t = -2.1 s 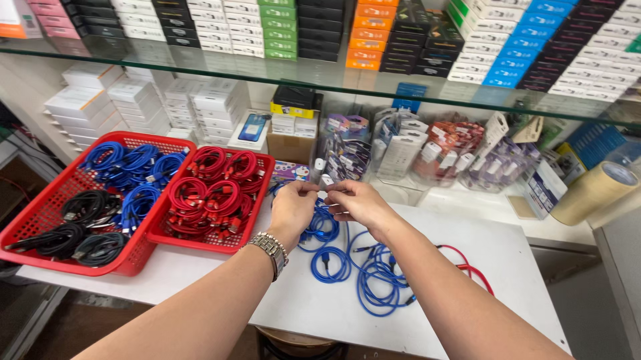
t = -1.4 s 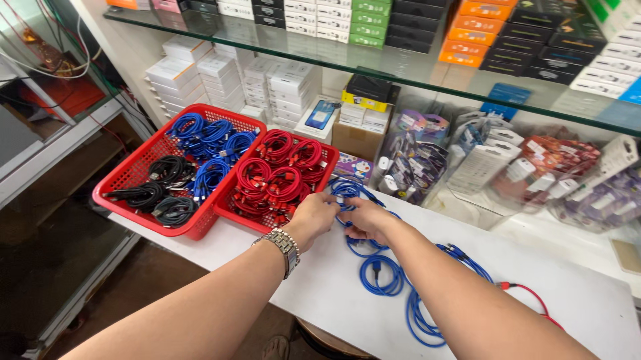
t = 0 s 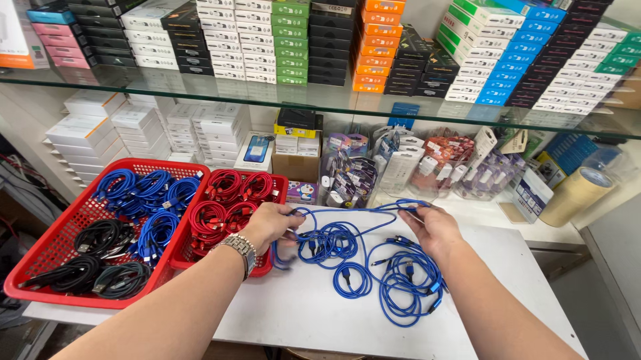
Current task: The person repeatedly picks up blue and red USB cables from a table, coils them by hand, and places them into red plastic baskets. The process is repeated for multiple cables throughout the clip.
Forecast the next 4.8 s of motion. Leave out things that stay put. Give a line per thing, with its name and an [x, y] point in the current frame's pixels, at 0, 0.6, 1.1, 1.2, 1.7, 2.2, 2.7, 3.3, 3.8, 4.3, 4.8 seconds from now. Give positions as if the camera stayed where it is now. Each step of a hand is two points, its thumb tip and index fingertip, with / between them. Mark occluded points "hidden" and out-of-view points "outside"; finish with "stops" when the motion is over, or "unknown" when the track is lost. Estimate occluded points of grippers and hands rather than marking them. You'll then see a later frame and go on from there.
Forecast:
blue braided USB cable: [346, 209] [329, 190] [335, 202] [331, 205] [325, 216] [305, 205] [331, 206] [342, 191] [353, 187] [355, 208] [366, 207]
left hand: [304, 219]/[302, 218] [305, 183]/[309, 187] [354, 224]/[349, 224] [352, 222]/[350, 220] [326, 211]/[329, 221] [297, 199]/[305, 204] [318, 194]/[321, 199] [343, 199]/[334, 204] [332, 183]/[336, 191] [350, 202]/[337, 210] [351, 216]/[355, 227]
right hand: [417, 210]/[414, 204] [376, 220]/[375, 218] [346, 192]/[337, 197] [350, 195]/[342, 202] [346, 222]/[334, 226] [417, 223]/[415, 227] [366, 216]/[362, 220] [359, 208]/[361, 216] [357, 208]/[352, 207] [367, 221]/[357, 219] [381, 181]/[379, 172]

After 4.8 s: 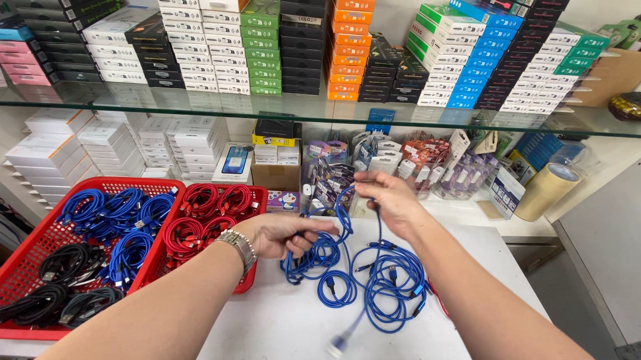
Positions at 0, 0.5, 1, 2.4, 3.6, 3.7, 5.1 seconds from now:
blue braided USB cable: [343, 214] [316, 219] [341, 197] [300, 218] [336, 216] [316, 206] [318, 199]
left hand: [328, 224]/[333, 235] [261, 193]/[275, 199] [247, 203]/[262, 200] [271, 176]/[287, 185] [336, 192]/[339, 195] [318, 173]/[321, 176] [318, 176]/[331, 188]
right hand: [357, 188]/[355, 178] [372, 224]/[370, 234] [432, 204]/[434, 205] [387, 207]/[391, 221] [358, 228]/[356, 214] [358, 255]/[360, 260] [368, 205]/[364, 205]

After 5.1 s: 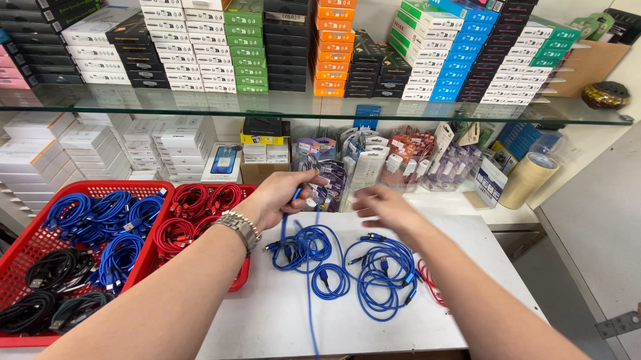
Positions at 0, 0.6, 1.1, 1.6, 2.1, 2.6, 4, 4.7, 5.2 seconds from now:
blue braided USB cable: [311, 195] [319, 202] [346, 196] [343, 189] [345, 188] [317, 205] [336, 195] [353, 198] [337, 206]
left hand: [310, 172]/[323, 184] [254, 170]/[267, 179] [330, 195]/[334, 214] [325, 187]/[338, 194] [339, 166]/[352, 170] [325, 182]/[337, 194] [345, 186]/[356, 192] [353, 170]/[373, 175] [343, 195]/[348, 209]
right hand: [360, 199]/[356, 199] [390, 233]/[383, 245] [370, 192]/[362, 201] [372, 193]/[367, 201] [376, 187]/[372, 192] [325, 243]/[315, 257] [367, 213]/[356, 224] [365, 209]/[360, 219] [359, 199]/[352, 213]

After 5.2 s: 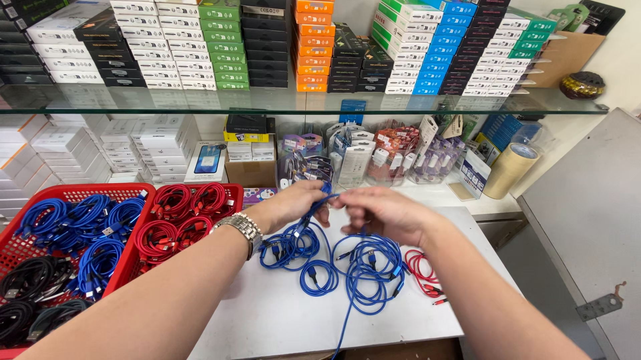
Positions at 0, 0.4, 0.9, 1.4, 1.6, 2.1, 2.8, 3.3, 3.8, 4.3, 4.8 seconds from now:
blue braided USB cable: [320, 203] [338, 202] [309, 203] [337, 204] [344, 189] [314, 192] [335, 174] [296, 167] [329, 203] [326, 179] [290, 199]
left hand: [326, 192]/[332, 205] [338, 189]/[341, 206] [318, 182]/[323, 189] [336, 182]/[339, 205] [333, 159]/[340, 169] [321, 187]/[313, 194] [324, 138]/[329, 148] [312, 163]/[307, 170] [331, 179]/[323, 194] [312, 147]/[312, 158] [285, 167]/[294, 174]
right hand: [341, 195]/[335, 209] [371, 185]/[366, 191] [310, 237]/[296, 247] [374, 184]/[369, 194] [369, 183]/[367, 191] [319, 224]/[305, 235] [355, 186]/[348, 195] [299, 231]/[285, 241] [348, 185]/[341, 189] [356, 179]/[347, 178] [300, 206]/[289, 208]

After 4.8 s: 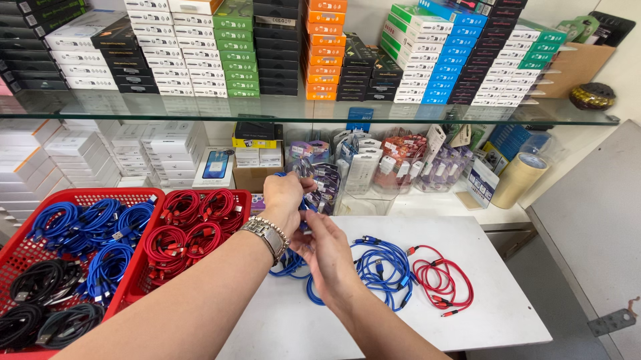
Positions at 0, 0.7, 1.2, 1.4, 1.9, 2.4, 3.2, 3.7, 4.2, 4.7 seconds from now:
blue braided USB cable: [299, 205] [322, 208] [337, 213] [342, 215] [350, 229] [356, 235] [289, 232] [174, 242] [105, 245] [112, 247]
left hand: [295, 174]/[303, 181] [323, 182]/[327, 206] [334, 178]/[335, 208] [344, 189]/[342, 204] [346, 225]/[354, 217] [358, 232]/[357, 219] [273, 236]/[274, 226] [159, 247]/[160, 240] [97, 254]/[94, 252] [100, 240]/[100, 238]
right hand: [310, 212]/[299, 215] [331, 204]/[343, 189] [338, 214]/[334, 200] [343, 211]/[341, 205] [361, 224]/[346, 219] [363, 229]/[363, 222] [309, 226]/[299, 228] [202, 229]/[191, 230] [128, 232]/[127, 225] [128, 231]/[125, 224]

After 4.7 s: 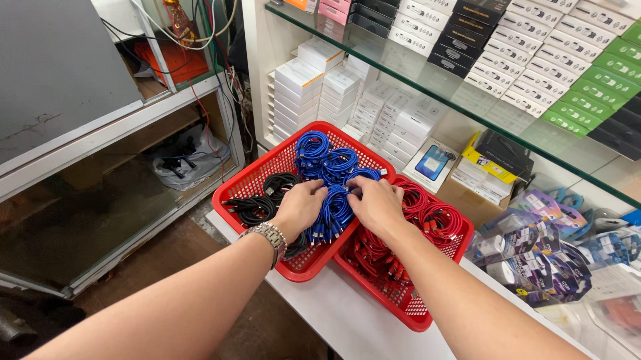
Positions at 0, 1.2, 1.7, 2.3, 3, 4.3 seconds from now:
blue braided USB cable: [335, 205] [322, 213] stops
coiled black USB cable: [280, 186] [280, 186] [283, 183] [281, 211] [279, 237] [279, 237]
left hand: [325, 189]/[321, 183] [263, 176]/[264, 173] [268, 179]/[268, 171] [275, 211]/[268, 210] [262, 183]/[259, 181] [360, 172]/[361, 173]
right hand: [349, 197]/[348, 186] [299, 180]/[302, 171] [294, 174]/[293, 168] [297, 201]/[294, 197] [298, 182]/[295, 178] [368, 180]/[367, 176]

